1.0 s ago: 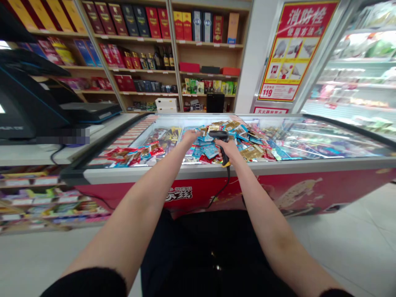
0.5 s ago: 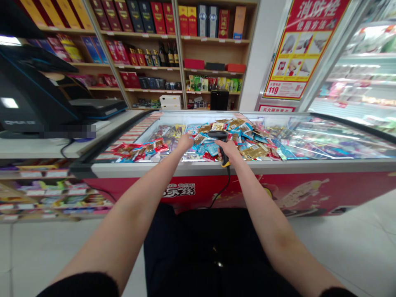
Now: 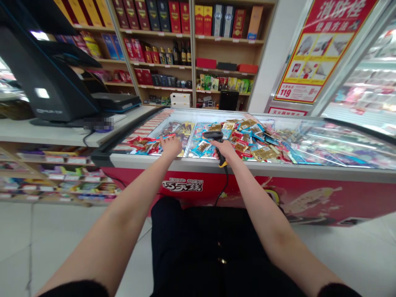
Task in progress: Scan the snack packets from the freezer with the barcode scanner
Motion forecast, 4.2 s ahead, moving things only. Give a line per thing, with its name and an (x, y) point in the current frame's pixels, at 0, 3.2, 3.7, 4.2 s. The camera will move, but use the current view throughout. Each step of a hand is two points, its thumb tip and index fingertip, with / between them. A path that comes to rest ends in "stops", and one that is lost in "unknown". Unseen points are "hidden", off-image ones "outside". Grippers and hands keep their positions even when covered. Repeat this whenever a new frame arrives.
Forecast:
left hand: (181, 143)/(177, 138) (195, 141)/(196, 135) (166, 137)/(160, 133) unknown
right hand: (211, 142)/(214, 146) (220, 133)/(222, 139) (212, 135)/(214, 141) (209, 137)/(211, 143)

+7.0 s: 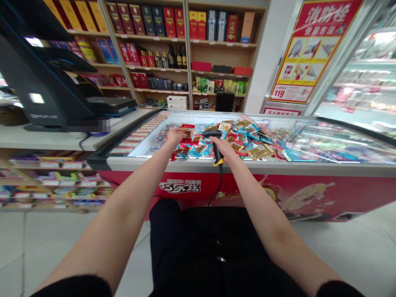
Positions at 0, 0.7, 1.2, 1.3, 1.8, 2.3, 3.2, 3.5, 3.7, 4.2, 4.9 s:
black and yellow barcode scanner: (215, 144) (219, 136) (227, 136) (228, 136) (226, 139) (215, 142) (212, 142) (217, 140) (222, 141) (226, 141) (226, 141)
red snack packet: (186, 133) (196, 129) (204, 127) (205, 126) (202, 134) hidden hidden hidden hidden hidden hidden
blue snack packet: hidden hidden hidden hidden hidden hidden (177, 135) (194, 134) (199, 133) (203, 133) hidden
left hand: (187, 138)/(185, 135) (192, 135)/(191, 133) (201, 134)/(200, 132) (202, 133)/(200, 132) (191, 138)/(190, 134) (171, 151)/(168, 143) (182, 143)/(175, 136) (194, 139)/(189, 135) (200, 139)/(196, 135) (205, 140)/(200, 134) (194, 137)/(194, 135)
right hand: (209, 138)/(212, 144) (213, 131)/(215, 138) (220, 130)/(223, 136) (222, 129)/(225, 136) (220, 133)/(223, 138) (209, 136)/(212, 143) (205, 137)/(208, 143) (210, 136)/(215, 142) (214, 137)/(218, 143) (217, 138)/(221, 144) (218, 139)/(222, 144)

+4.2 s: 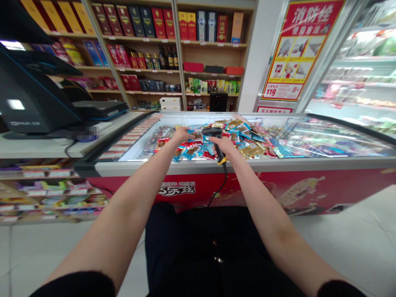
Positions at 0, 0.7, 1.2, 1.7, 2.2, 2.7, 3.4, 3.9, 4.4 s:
black and yellow barcode scanner: (217, 141) (218, 142) (207, 145) (199, 147) (198, 147) (203, 139) (216, 138) (222, 140) (207, 145)
red snack packet: hidden hidden (164, 155) (162, 155) (165, 144) (181, 131) (195, 130) (202, 133) hidden
left hand: (197, 141)/(192, 135) (186, 139)/(187, 137) (172, 158)/(166, 154) (165, 162)/(161, 158) (168, 150)/(161, 148) (185, 140)/(177, 138) (197, 139)/(194, 137) (193, 138)/(192, 130) (182, 153)/(175, 148)
right hand: (209, 139)/(213, 144) (210, 139)/(214, 144) (199, 142)/(203, 147) (190, 145)/(195, 150) (189, 144)/(194, 148) (196, 136)/(198, 143) (209, 134)/(212, 140) (215, 136)/(218, 142) (200, 142)/(203, 147)

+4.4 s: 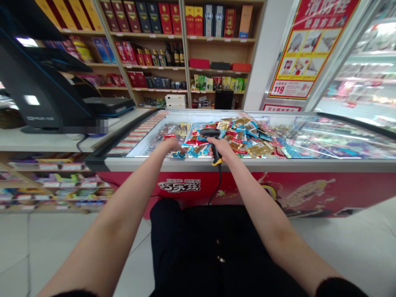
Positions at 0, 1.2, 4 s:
black and yellow barcode scanner: (214, 143) (204, 144) (211, 145)
blue snack packet: (178, 153) (180, 136) hidden
left hand: (188, 151)/(181, 145) (177, 143)/(174, 141) (178, 144)/(167, 138)
right hand: (207, 139)/(210, 145) (195, 141)/(199, 146) (204, 142)/(208, 147)

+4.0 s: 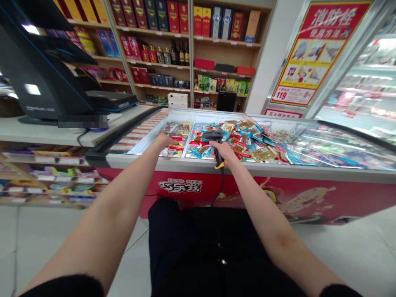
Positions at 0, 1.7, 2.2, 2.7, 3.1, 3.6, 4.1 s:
black and yellow barcode scanner: (217, 147) (227, 144) (229, 143) (238, 143) (239, 147) (237, 149) (235, 149)
red snack packet: (176, 143) (203, 123) (204, 124) (216, 126) (214, 131) hidden hidden
left hand: (181, 143)/(170, 137) (203, 129)/(197, 126) (202, 129)/(198, 127) (214, 129)/(210, 122) (211, 138)/(213, 130) (208, 146)/(200, 136) (219, 153)/(205, 135)
right hand: (209, 143)/(213, 149) (218, 143)/(223, 149) (220, 141)/(224, 147) (230, 139)/(234, 146) (232, 143)/(235, 149) (230, 146)/(234, 152) (228, 145)/(231, 150)

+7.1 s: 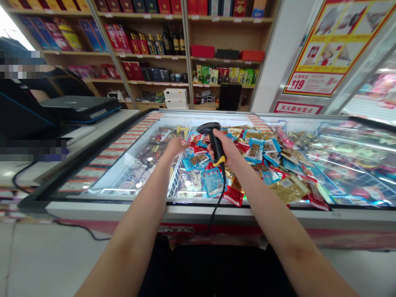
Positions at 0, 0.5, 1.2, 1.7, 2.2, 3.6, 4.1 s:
red snack packet: (194, 147) (193, 143) (186, 136) (186, 133) (191, 137) (186, 139) (159, 154)
left hand: (187, 144)/(186, 145) (197, 146)/(192, 143) (188, 141)/(181, 138) (192, 136)/(182, 136) (192, 144)/(186, 139) (188, 142)/(183, 139) (166, 153)/(156, 150)

